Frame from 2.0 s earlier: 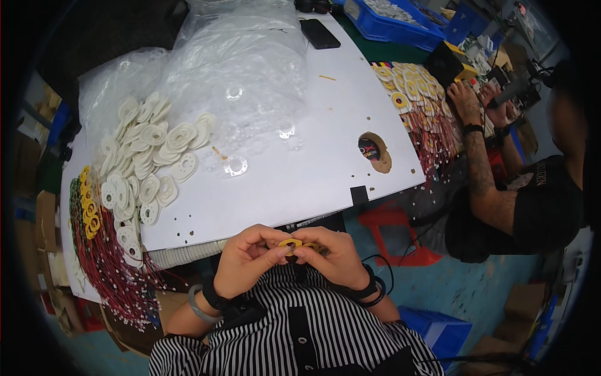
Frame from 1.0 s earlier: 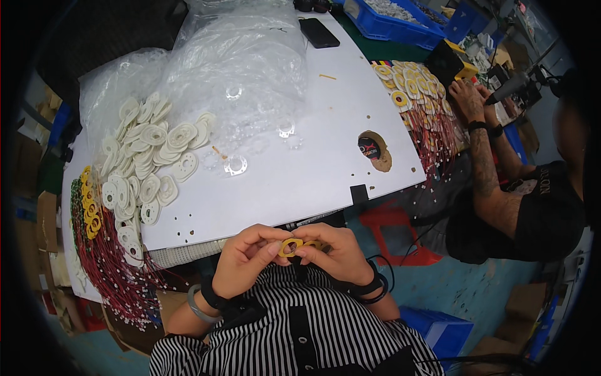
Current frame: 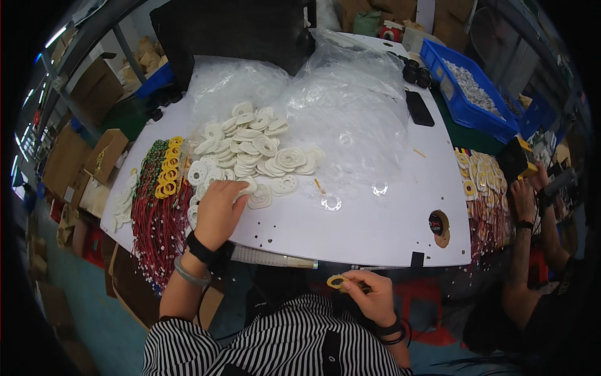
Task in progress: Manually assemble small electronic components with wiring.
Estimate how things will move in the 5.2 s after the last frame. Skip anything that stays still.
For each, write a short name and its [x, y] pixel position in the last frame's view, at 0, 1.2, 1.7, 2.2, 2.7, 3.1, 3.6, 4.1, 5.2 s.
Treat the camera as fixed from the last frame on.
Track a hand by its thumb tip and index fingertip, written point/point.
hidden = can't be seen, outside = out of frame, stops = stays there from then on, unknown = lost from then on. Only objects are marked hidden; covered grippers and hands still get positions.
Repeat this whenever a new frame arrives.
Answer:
yellow ring with red wire: [336, 281] [341, 283] [347, 279] [344, 283] [345, 278] [362, 277] [432, 262] [497, 190] hidden
yellow ring with red wire: hidden hidden hidden hidden hidden hidden [426, 285] [464, 308] [418, 291]
white plastic plate: [245, 187] [332, 245] [352, 272] [350, 275] [353, 274] [370, 279] [446, 263] [501, 194] hidden
left hand: [249, 204]/[249, 192] [325, 260]/[329, 239] [341, 268]/[354, 263] [342, 272]/[355, 266] [344, 281]/[354, 265] [364, 283]/[367, 273] [431, 266]/[439, 255] [500, 195]/[498, 191] [447, 191]/[431, 191]
right hand: [346, 283]/[345, 275] [351, 283]/[348, 273] [356, 284]/[355, 272] [353, 286]/[357, 273] [352, 279]/[361, 270] [369, 281]/[372, 271] [422, 297]/[423, 286] [462, 310]/[460, 304] [419, 296]/[418, 290]

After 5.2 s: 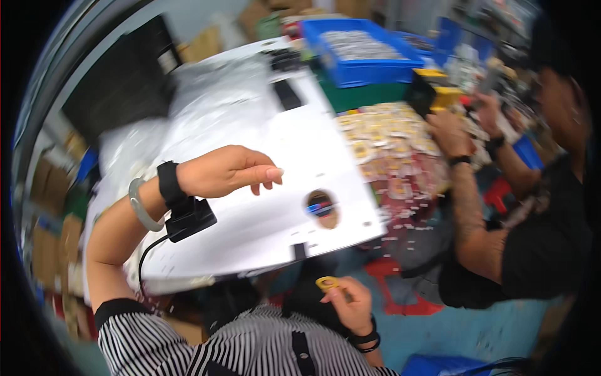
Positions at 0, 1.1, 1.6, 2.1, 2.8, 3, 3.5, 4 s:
yellow ring with red wire: [327, 283] [262, 287] [262, 288] [260, 289] [249, 288] [257, 284] stops
clear plastic ring: hidden hidden hidden hidden [223, 278] [239, 272] [254, 282] [254, 286]
left hand: [275, 175]/[272, 180] [202, 232]/[200, 220] [196, 227]/[192, 217] [212, 225]/[212, 217] [216, 277]/[225, 270] [231, 275]/[240, 262] [240, 274]/[256, 270] [242, 287]/[256, 276]
right hand: [331, 288]/[327, 281] [266, 293]/[263, 286] [267, 296]/[263, 288] [266, 297]/[263, 289] [256, 295]/[253, 283] [262, 294]/[262, 283] [265, 291]/[269, 279] [266, 295]/[267, 282]

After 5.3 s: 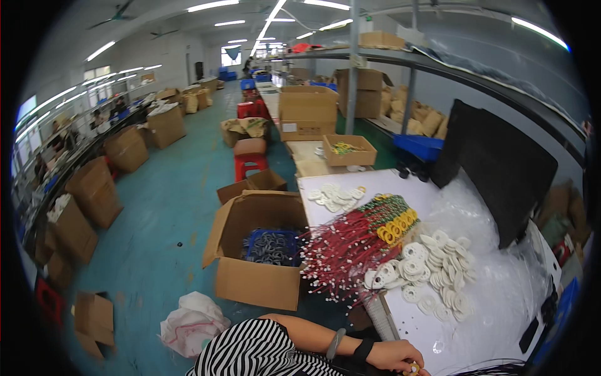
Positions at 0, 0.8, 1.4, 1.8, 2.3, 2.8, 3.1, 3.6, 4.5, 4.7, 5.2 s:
yellow ring with red wire: [412, 368] hidden hidden [396, 370] [409, 370] outside outside outside outside outside outside
white plastic plate: [411, 293] hidden hidden [429, 300] [412, 349] outside outside outside outside outside outside
left hand: [413, 370]/[420, 366] [419, 293]/[418, 288] [418, 300]/[421, 289] [430, 309]/[436, 293] [416, 338]/[425, 346] [415, 368]/outside [418, 374]/outside [417, 375]/outside outside outside outside
right hand: [409, 375]/[411, 370] [404, 367]/[406, 361] [403, 364]/[405, 358] [398, 372]/[399, 367] outside/[416, 368] outside outside outside outside outside outside

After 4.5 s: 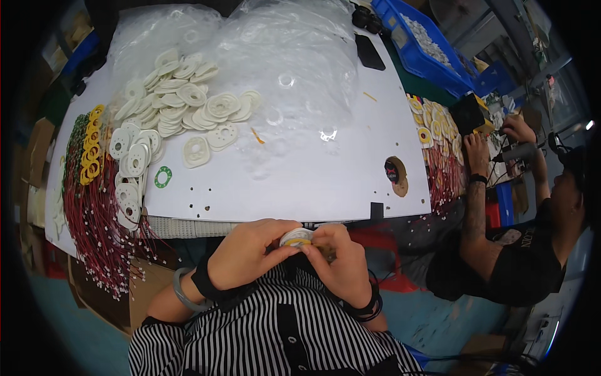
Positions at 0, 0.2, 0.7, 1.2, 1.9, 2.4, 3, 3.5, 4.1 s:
yellow ring with red wire: [298, 242] [300, 247] [303, 252] [303, 254] [307, 257] [301, 250] [330, 234] [418, 150] [449, 126]
bunch of yellow wired rings: hidden hidden hidden hidden hidden hidden [332, 243] [406, 251] [393, 248]
white plastic plate: [297, 237] [300, 242] [301, 247] [301, 250] [304, 253] [300, 246] [332, 231] [417, 152] [449, 127]
left hand: [297, 252]/[299, 229] [297, 257]/[303, 230] [295, 264]/[304, 236] [289, 268]/[305, 237] [292, 270]/[307, 244] [294, 255]/[295, 244] [331, 241]/[331, 229] [424, 161]/[418, 153] [453, 131]/[449, 120]
right hand: [306, 248]/[317, 232] [305, 252]/[317, 240] [310, 258]/[317, 249] [310, 260]/[316, 251] [315, 261]/[319, 254] [309, 254]/[319, 240] [339, 252]/[336, 240] [408, 252]/[407, 246] [399, 249]/[393, 246]

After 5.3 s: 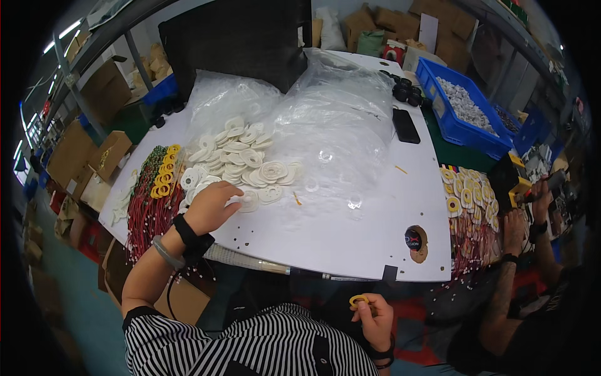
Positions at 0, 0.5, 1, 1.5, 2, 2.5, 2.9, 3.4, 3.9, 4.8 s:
bunch of yellow wired rings: [359, 302] [343, 299] [341, 300] [338, 297] [327, 287] [318, 298] [330, 283] [333, 283] [334, 283] [327, 283]
clear plastic ring: hidden hidden hidden [309, 183] [327, 273] [323, 286] [330, 270] [333, 276] [333, 281] [326, 281]
left hand: [241, 207]/[242, 198] [292, 225]/[297, 210] [302, 212]/[305, 205] [297, 185]/[301, 177] [319, 269]/[330, 263] [324, 285]/[329, 279] [316, 270]/[326, 270] [319, 271]/[331, 267] [322, 277]/[334, 272] [317, 277]/[326, 272]
right hand: [361, 302]/[358, 298] [345, 301]/[343, 297] [344, 301]/[342, 296] [342, 300]/[339, 296] [334, 291]/[335, 283] [325, 300]/[322, 292] [338, 287]/[337, 277] [341, 287]/[345, 276] [339, 286]/[345, 277] [331, 287]/[332, 276]

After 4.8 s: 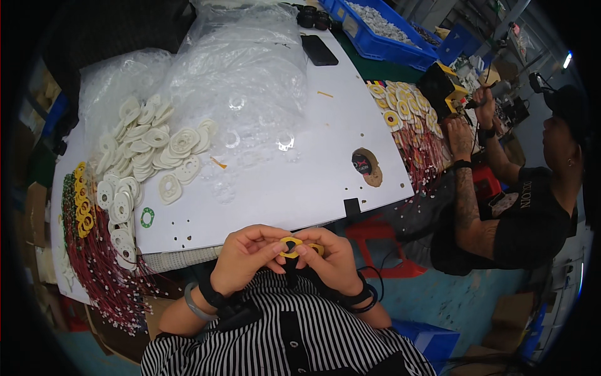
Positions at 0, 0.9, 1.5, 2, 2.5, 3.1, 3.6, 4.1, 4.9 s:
bunch of yellow wired rings: [293, 247] [279, 248] [267, 240] [269, 256] [379, 278] [400, 323] [404, 340] [388, 316] [391, 321]
white plastic plate: [170, 189] [183, 193] [192, 197] [272, 245] [390, 275] [409, 323] [412, 342] [394, 315] [397, 319]
left hand: [279, 245]/[286, 236] [183, 196]/[171, 182] [204, 202]/[193, 195] [259, 250]/[269, 243] [383, 265]/[387, 262] [405, 314]/[405, 314] [412, 336]/[412, 334] [392, 305]/[392, 303] unknown
right hand: [299, 249]/[294, 236] [287, 247]/[283, 241] [274, 241]/[265, 232] [282, 260]/[273, 245] [383, 287]/[386, 277] [399, 330]/[402, 322] [402, 343]/[406, 337] [393, 329]/[401, 327] [391, 324]/[393, 321]

